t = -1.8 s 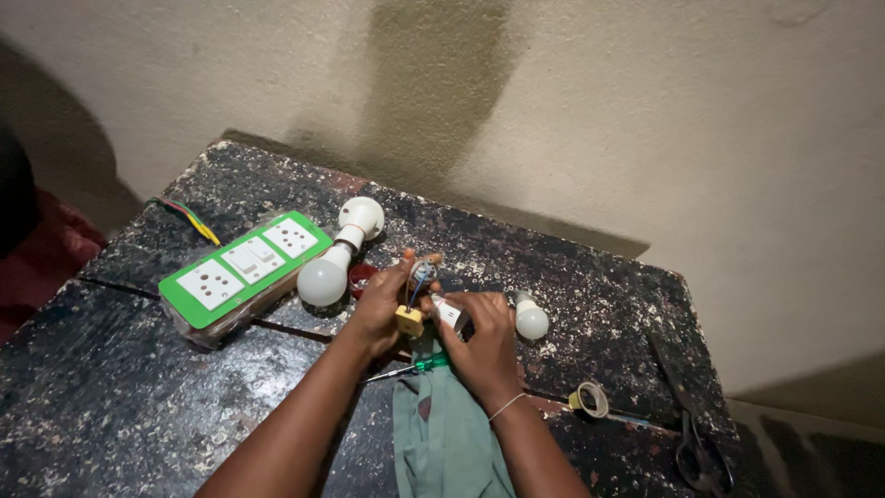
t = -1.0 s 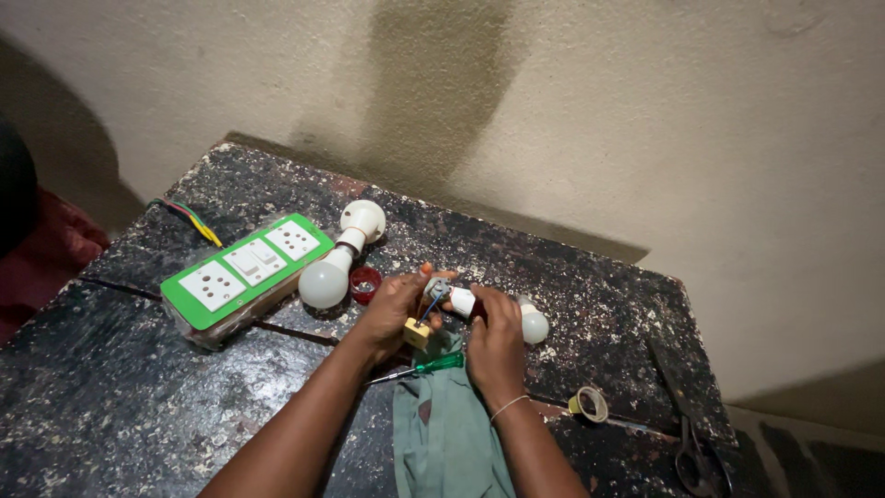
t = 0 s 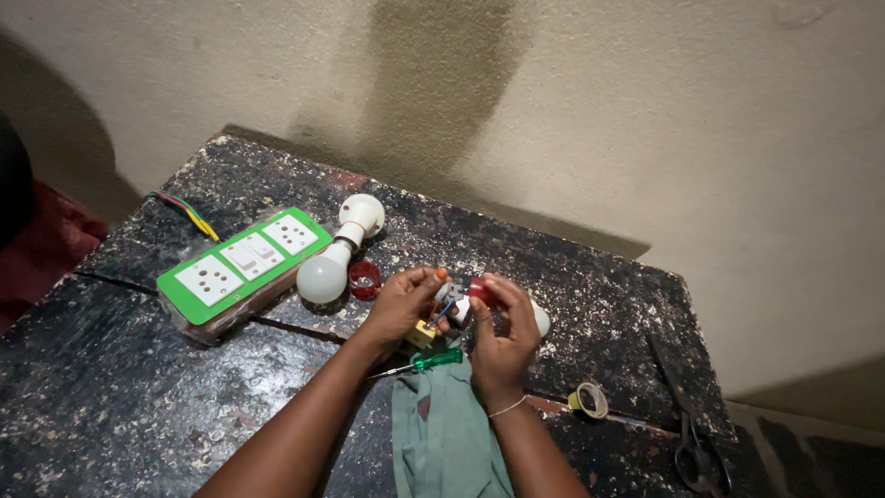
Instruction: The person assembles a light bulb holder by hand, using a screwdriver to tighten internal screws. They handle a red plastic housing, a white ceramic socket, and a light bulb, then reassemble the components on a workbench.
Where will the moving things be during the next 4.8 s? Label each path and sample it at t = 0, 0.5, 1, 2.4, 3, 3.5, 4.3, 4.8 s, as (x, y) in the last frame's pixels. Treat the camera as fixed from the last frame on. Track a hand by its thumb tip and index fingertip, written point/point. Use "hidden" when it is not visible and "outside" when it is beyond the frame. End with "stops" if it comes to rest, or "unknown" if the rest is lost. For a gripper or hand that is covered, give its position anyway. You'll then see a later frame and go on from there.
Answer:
grey socket insert with wires and yellow block: (440, 307) (442, 305) (448, 294) (451, 292) (453, 292) (454, 293) (462, 295) (454, 289)
red plastic cap: (483, 292) (487, 295) (478, 331) (489, 330) stops
left hand: (442, 274)/(451, 286) (443, 274)/(446, 284) (443, 273)/(451, 271) (450, 280)/(455, 266) (452, 284)/(456, 268) (454, 287)/(461, 272) (457, 296)/(467, 273) (444, 283)/(455, 262)
right hand: (474, 298)/(486, 284) (497, 296)/(489, 282) (442, 317)/(456, 308) (466, 305)/(470, 293) (465, 304)/(469, 304) (461, 302)/(467, 300) (470, 304)/(472, 299) (465, 305)/(476, 282)

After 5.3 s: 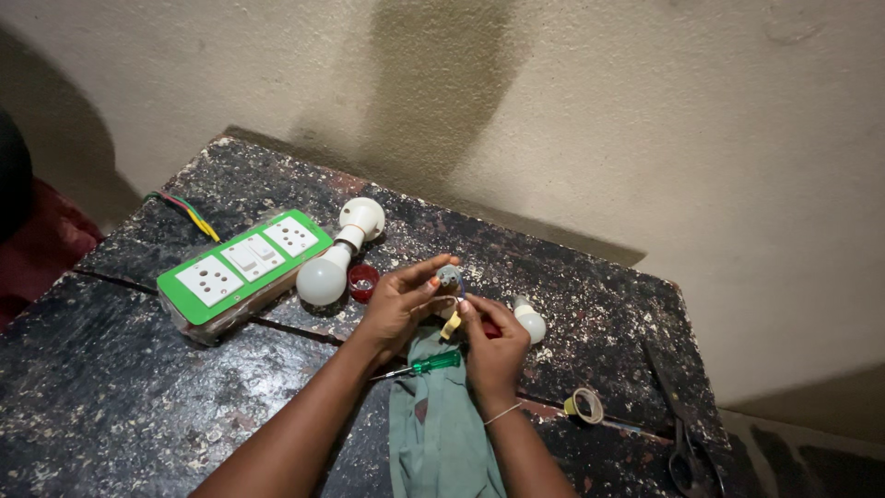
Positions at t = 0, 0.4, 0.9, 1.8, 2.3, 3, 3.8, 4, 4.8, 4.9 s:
grey socket insert with wires and yellow block: (451, 288) (450, 289) (451, 290) (456, 294) (465, 299) (469, 296) (469, 301) (470, 302) (461, 298) (459, 296)
left hand: (437, 282)/(449, 258) (433, 279)/(448, 259) (435, 281)/(449, 260) (445, 284)/(457, 264) (456, 298)/(471, 275) (464, 304)/(473, 270) (455, 306)/(477, 276) (457, 304)/(479, 274) (445, 293)/(464, 271) (448, 306)/(462, 271)
right hand: (462, 305)/(464, 297) (460, 306)/(463, 294) (464, 305)/(466, 295) (467, 307)/(468, 300) (475, 306)/(475, 298) (479, 303)/(479, 296) (481, 303)/(480, 296) (480, 304)/(481, 297) stops

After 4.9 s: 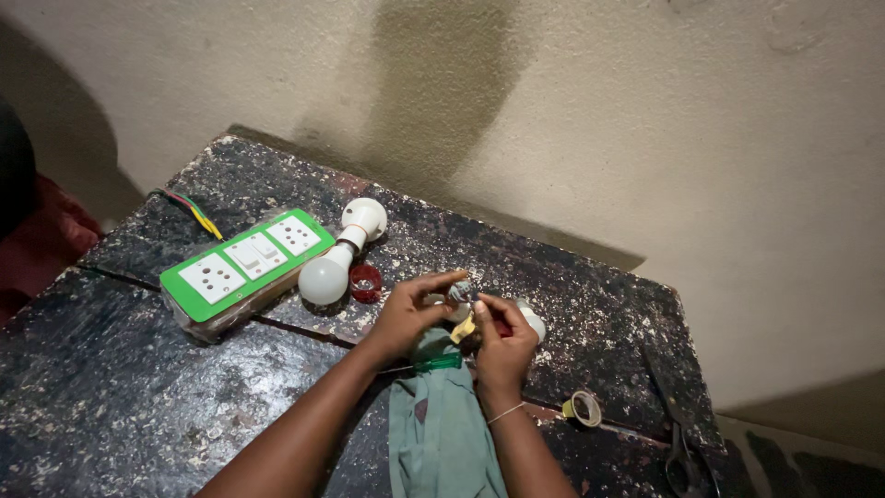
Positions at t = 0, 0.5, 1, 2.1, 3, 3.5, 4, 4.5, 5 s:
left hand: (451, 309)/(465, 274) (457, 303)/(464, 275) (450, 291)/(456, 266) (445, 283)/(458, 260) (442, 279)/(458, 264) (449, 288)/(462, 270) (448, 287)/(462, 268) (456, 301)/(458, 260) (456, 304)/(461, 265)

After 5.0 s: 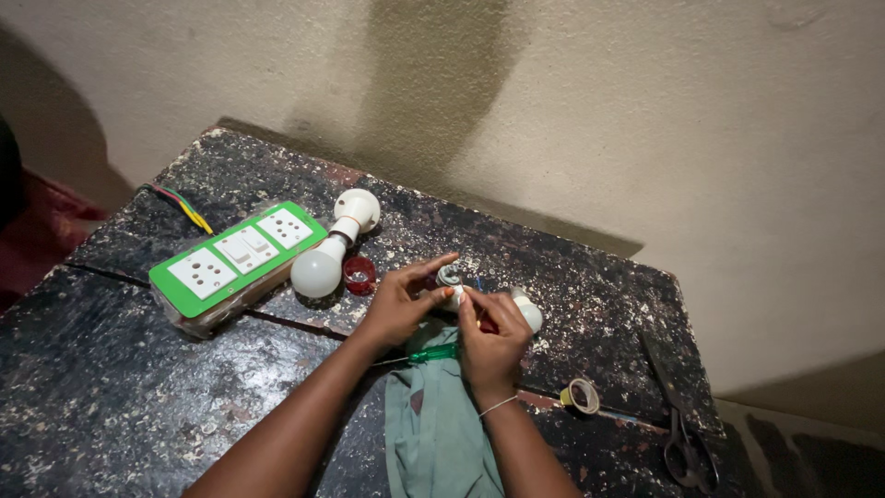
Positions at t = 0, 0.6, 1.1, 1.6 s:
grey socket insert with wires and yellow block: (451, 281) (456, 283) (426, 265) (438, 285)
left hand: (451, 294)/(455, 255) (452, 296)/(463, 263) (440, 276)/(431, 239) (444, 288)/(426, 268)
right hand: (463, 298)/(466, 287) (466, 298)/(469, 288) (443, 319)/(439, 308) (470, 312)/(466, 302)

